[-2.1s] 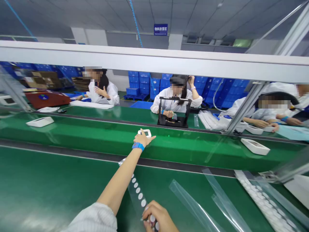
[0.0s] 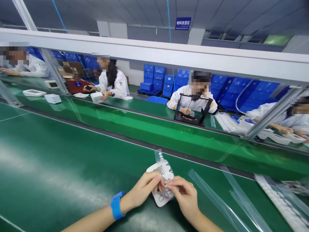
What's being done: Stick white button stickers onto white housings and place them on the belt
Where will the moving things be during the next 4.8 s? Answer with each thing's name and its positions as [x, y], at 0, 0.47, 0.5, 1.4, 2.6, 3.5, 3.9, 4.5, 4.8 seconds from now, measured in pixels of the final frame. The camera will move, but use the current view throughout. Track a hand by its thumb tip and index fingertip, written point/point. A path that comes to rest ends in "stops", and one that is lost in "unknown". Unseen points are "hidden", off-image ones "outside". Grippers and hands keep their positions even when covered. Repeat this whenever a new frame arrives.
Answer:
clear strip of white button stickers: [164, 168] [159, 170] [159, 170] [147, 161] [143, 157] [150, 165] [150, 165] [145, 154] [143, 153]
left hand: [162, 176]/[163, 191] [162, 186]/[160, 203] [162, 186]/[160, 203] [154, 170]/[153, 180] [149, 166]/[148, 177] [160, 181]/[164, 191] [161, 183]/[166, 189] [147, 161]/[150, 167] [149, 163]/[151, 168]
right hand: [168, 186]/[167, 187] [167, 192]/[166, 194] [168, 191]/[166, 194] [168, 193]/[166, 197] [162, 196]/[164, 195] [169, 191]/[167, 192] [169, 190]/[166, 192] [172, 185]/[173, 189] [173, 184]/[173, 190]

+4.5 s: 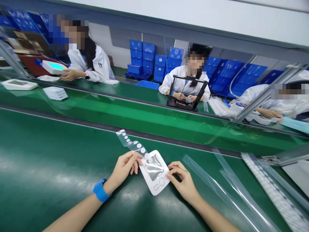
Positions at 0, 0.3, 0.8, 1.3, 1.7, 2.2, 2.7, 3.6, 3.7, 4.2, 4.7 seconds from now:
white housing with display: [155, 172] [155, 172] [155, 172] [155, 172] [155, 172] [155, 174] [151, 152] [166, 105] [168, 106] [172, 106] [172, 106]
clear strip of white button stickers: [135, 146] [133, 144] [133, 143] [133, 143] [132, 143] [134, 143] [126, 139] [129, 139] [129, 140] [132, 144] [135, 143]
left hand: [139, 154]/[142, 158] [140, 155]/[143, 159] [141, 154]/[143, 160] [140, 154]/[143, 159] [141, 154]/[143, 159] [141, 153]/[144, 158] [134, 147]/[138, 150] [132, 144]/[135, 151] [132, 144]/[135, 151] [139, 149]/[142, 158] [143, 153]/[147, 158]
right hand: [167, 174]/[168, 178] [168, 174]/[168, 178] [167, 174]/[168, 180] [169, 171]/[170, 169] [167, 174]/[166, 167] [166, 175]/[162, 163] [166, 148]/[160, 146] [166, 104]/[168, 102] [166, 103]/[168, 101] [155, 156]/[151, 149] [151, 163]/[149, 165]

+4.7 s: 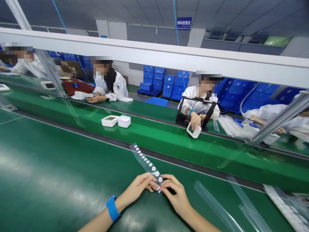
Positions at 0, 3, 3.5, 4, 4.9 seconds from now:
white housing with display: [110, 121] [157, 179] [174, 197] stops
clear strip of white button stickers: [147, 165] [138, 222] outside outside [130, 222]
left hand: [154, 176]/[158, 182] [150, 188]/[149, 156] [162, 203]/[163, 186] unknown

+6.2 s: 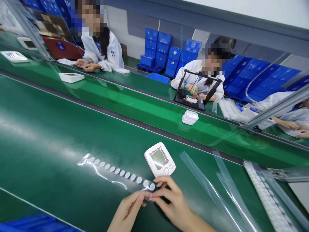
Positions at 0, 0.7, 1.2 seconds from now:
clear strip of white button stickers: [120, 173] [114, 167] [114, 167]
left hand: [146, 194]/[153, 196] [134, 189]/[141, 189] [133, 188]/[141, 188]
right hand: [156, 194]/[153, 196] [166, 180]/[164, 184] [172, 164]/[171, 168]

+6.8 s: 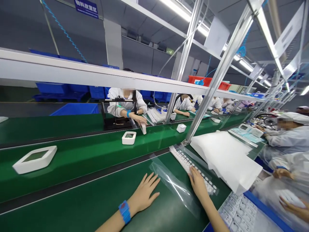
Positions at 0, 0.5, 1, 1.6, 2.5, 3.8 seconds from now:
white housing with display: [35, 159] [35, 159] [35, 159] [35, 159] [78, 149] [117, 187]
clear strip of white button stickers: hidden [195, 170] [191, 166] [188, 133] outside outside
left hand: [158, 194]/[161, 179] [147, 198]/[151, 183] [133, 209]/[139, 193] [133, 203]/[138, 193] [53, 215]/[76, 195] [94, 223]/[101, 218]
right hand: [190, 173]/[189, 168] [193, 170]/[191, 169] [193, 164]/[193, 166] [194, 133]/[192, 133] [75, 158]/[93, 143] [100, 216]/[94, 219]

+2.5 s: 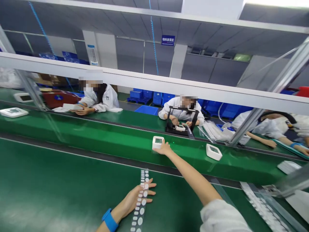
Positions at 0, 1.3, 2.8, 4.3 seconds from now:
white housing with display: [158, 144] [183, 196] stops
clear strip of white button stickers: [141, 201] outside [153, 228] [154, 228]
left hand: [145, 187]/[153, 180] [174, 221]/[172, 218] [156, 198]/[158, 199] [158, 199]/[160, 202]
right hand: [153, 149]/[163, 141] [174, 216]/[170, 216] [180, 207]/[180, 211] [182, 205]/[181, 205]

